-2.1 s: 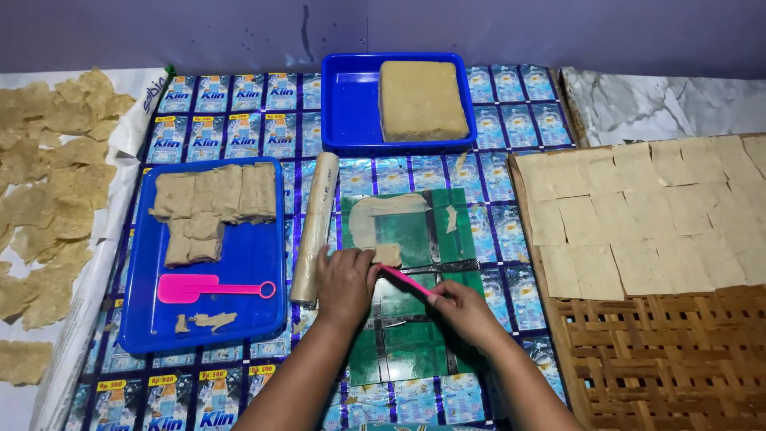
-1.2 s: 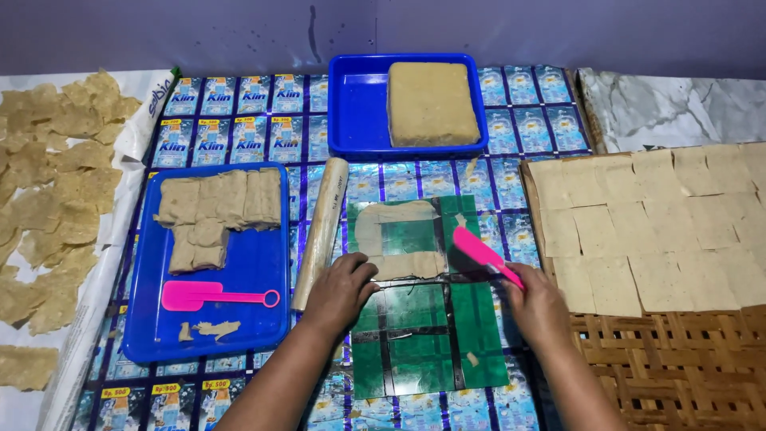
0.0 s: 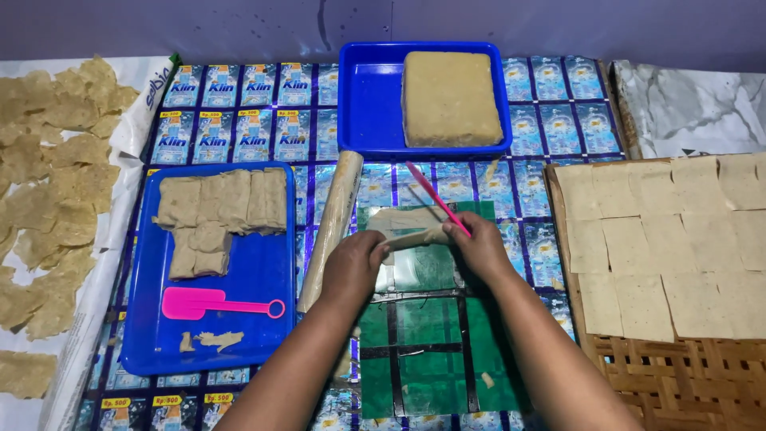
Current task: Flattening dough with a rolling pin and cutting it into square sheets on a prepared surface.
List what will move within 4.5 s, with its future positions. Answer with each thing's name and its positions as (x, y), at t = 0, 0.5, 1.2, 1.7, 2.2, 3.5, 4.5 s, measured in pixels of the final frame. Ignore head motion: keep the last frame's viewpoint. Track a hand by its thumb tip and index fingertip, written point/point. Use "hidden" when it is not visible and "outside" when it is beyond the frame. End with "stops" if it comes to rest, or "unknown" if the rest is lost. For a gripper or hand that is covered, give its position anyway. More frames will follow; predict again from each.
pink plastic spatula: (440, 204) (443, 186) (389, 340) stops
plastic-wrapped rolling pin: (332, 230) (332, 230) (389, 257) (405, 215) (404, 223) (403, 253) (409, 238)
thin sheet of dough: (416, 237) (412, 221) (412, 239) stops
left hand: (385, 251)/(384, 246) (381, 224)/(380, 213) (390, 279)/(398, 236) (382, 182)/(370, 190) (373, 195)/(370, 198) (378, 244)/(366, 218) (374, 216)/(370, 186)
right hand: (446, 231)/(446, 227) (442, 207)/(451, 207) (451, 221)/(452, 198) (444, 185)/(452, 189) (449, 197)/(453, 199) (442, 233)/(443, 203) (437, 205)/(433, 181)

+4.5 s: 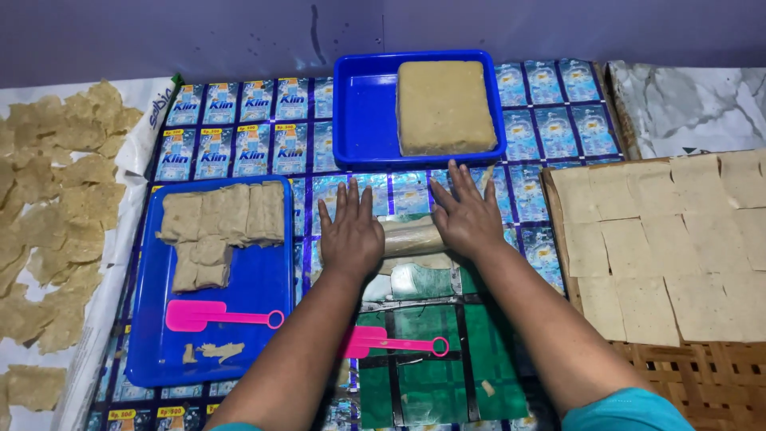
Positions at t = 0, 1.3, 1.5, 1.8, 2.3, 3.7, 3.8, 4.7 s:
pink plastic spatula: (393, 344) (378, 348) (373, 350) (399, 298) (402, 270) (442, 316) (451, 314) (519, 285)
plastic-wrapped rolling pin: (407, 241) (380, 417) (398, 420) outside (377, 424) stops
thin sheet of dough: (416, 260) (416, 260) (416, 260) (416, 260) (416, 260) (415, 245) stops
left hand: (372, 219)/(367, 190) (347, 393)/(366, 371) (374, 412)/(384, 375) (389, 393)/(378, 388) (376, 301)/(369, 277) (377, 262)/(370, 265) (351, 235)/(351, 234) (435, 309)/(441, 303)
right hand: (435, 207)/(431, 183) (433, 334)/(434, 325) (408, 354)/(414, 340) (418, 326)/(417, 315) (405, 300)/(411, 292) (442, 345)/(439, 342) (451, 341)/(446, 339) (436, 320)/(440, 297)

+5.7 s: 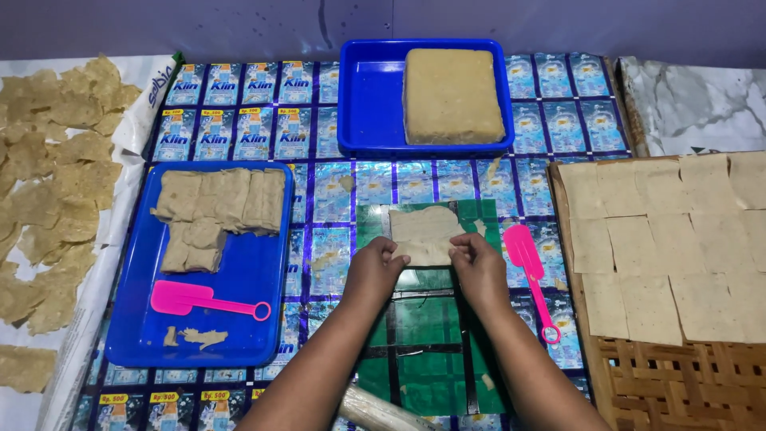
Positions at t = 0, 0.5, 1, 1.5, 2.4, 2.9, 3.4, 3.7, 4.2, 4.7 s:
plastic-wrapped rolling pin: (381, 414) (381, 414) outside (415, 253) (408, 231) (405, 230) (405, 269) (403, 259) (405, 215) (400, 261)
left hand: (408, 263)/(396, 253) (396, 263)/(392, 259) outside/(349, 403) (395, 269)/(388, 239) (376, 196)/(368, 170) (369, 199)/(361, 168) (371, 267)/(363, 238) (372, 248)/(362, 221) (367, 165)/(353, 136) (368, 261)/(362, 230)
right hand: (452, 254)/(452, 245) (450, 264)/(459, 248) outside/(416, 425) (459, 215)/(462, 200) (443, 192)/(448, 165) (439, 194)/(449, 164) (442, 266)/(461, 230) (438, 247)/(456, 217) (440, 167)/(446, 137) (435, 262)/(449, 224)

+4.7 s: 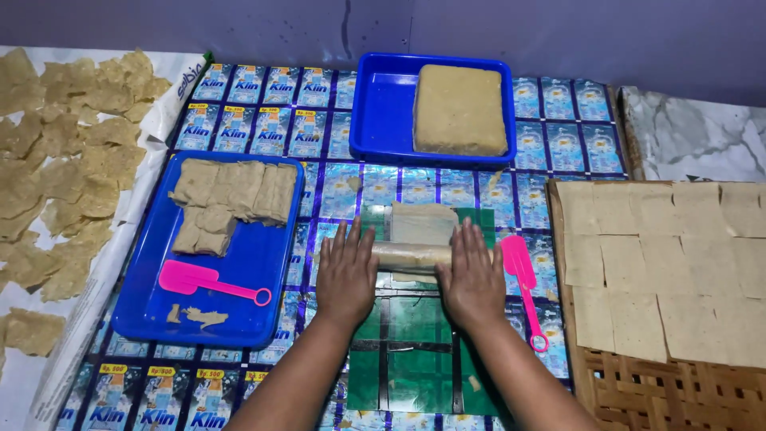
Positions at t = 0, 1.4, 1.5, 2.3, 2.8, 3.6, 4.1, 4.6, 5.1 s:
pink plastic spatula: (524, 287) (467, 311) (466, 310) (465, 265) (464, 226) (406, 279) (402, 265) (407, 225) (490, 213)
plastic-wrapped rolling pin: (407, 257) (342, 256) (343, 257) (346, 242) (346, 240) (340, 243) (340, 241) (343, 236) (347, 238)
left hand: (376, 259)/(371, 229) (342, 301)/(335, 267) (342, 301)/(336, 267) (344, 292)/(338, 259) (345, 290)/(339, 257) (340, 293)/(334, 260) (340, 292)/(334, 258) (343, 288)/(338, 256) (346, 292)/(342, 258)
right hand: (439, 265)/(455, 229) (464, 318)/(474, 317) (464, 315)/(472, 314) (463, 272)/(472, 273) (463, 231)/(472, 234) (405, 284)/(416, 287) (402, 273)/(411, 274) (408, 229)/(418, 230) (505, 217)/(499, 208)

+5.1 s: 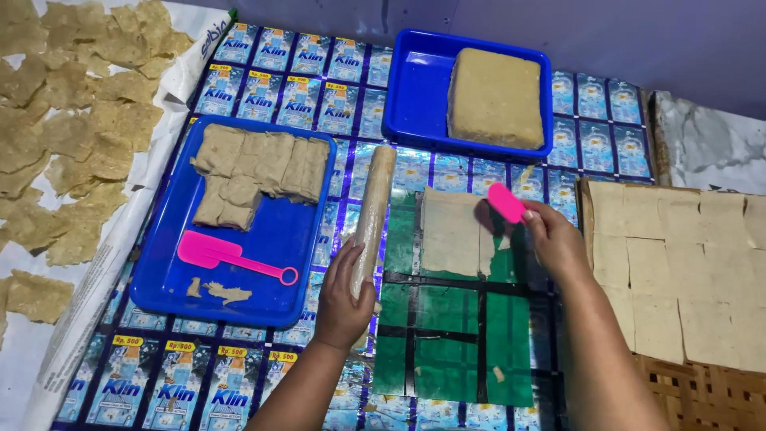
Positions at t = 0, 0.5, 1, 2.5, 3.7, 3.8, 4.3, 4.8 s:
pink plastic spatula: (515, 211) (531, 238) (530, 230) (452, 214) (499, 257) (491, 256) (455, 247) (519, 296)
right hand: (529, 215)/(522, 206) (543, 257)/(534, 235) (546, 238)/(543, 236) (463, 222)/(462, 218) (515, 261)/(512, 261) (507, 259)/(503, 260) (462, 256)/(464, 249) (526, 310)/(514, 289)

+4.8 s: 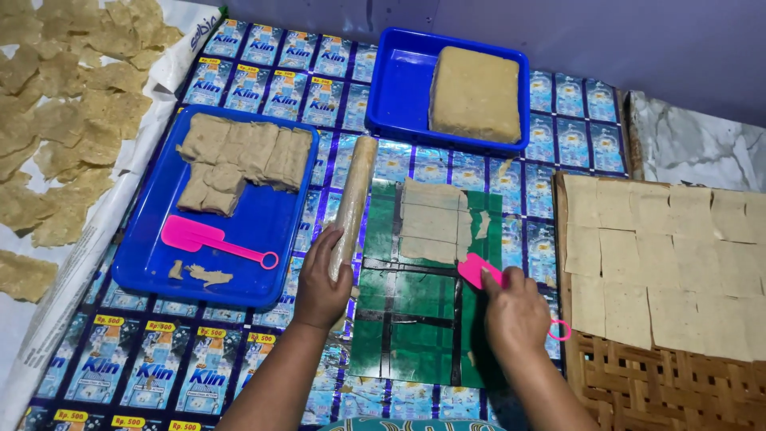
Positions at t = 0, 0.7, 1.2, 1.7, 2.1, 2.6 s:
pink plastic spatula: (491, 280) (492, 244) (441, 280) (448, 256) (467, 239) (421, 230)
small rectangular dough piece: (429, 249) (429, 249) (427, 252) (384, 258) (399, 251) hidden
left hand: (344, 266)/(342, 231) (348, 266)/(346, 235) (347, 269)/(345, 238) (338, 263)/(339, 238) (385, 256)/(399, 232) (406, 194)/(422, 210)
right hand: (497, 293)/(487, 274) (489, 251)/(492, 259) (440, 289)/(441, 291) (442, 274)/(447, 272) (456, 252)/(461, 253) (431, 262)/(431, 253)

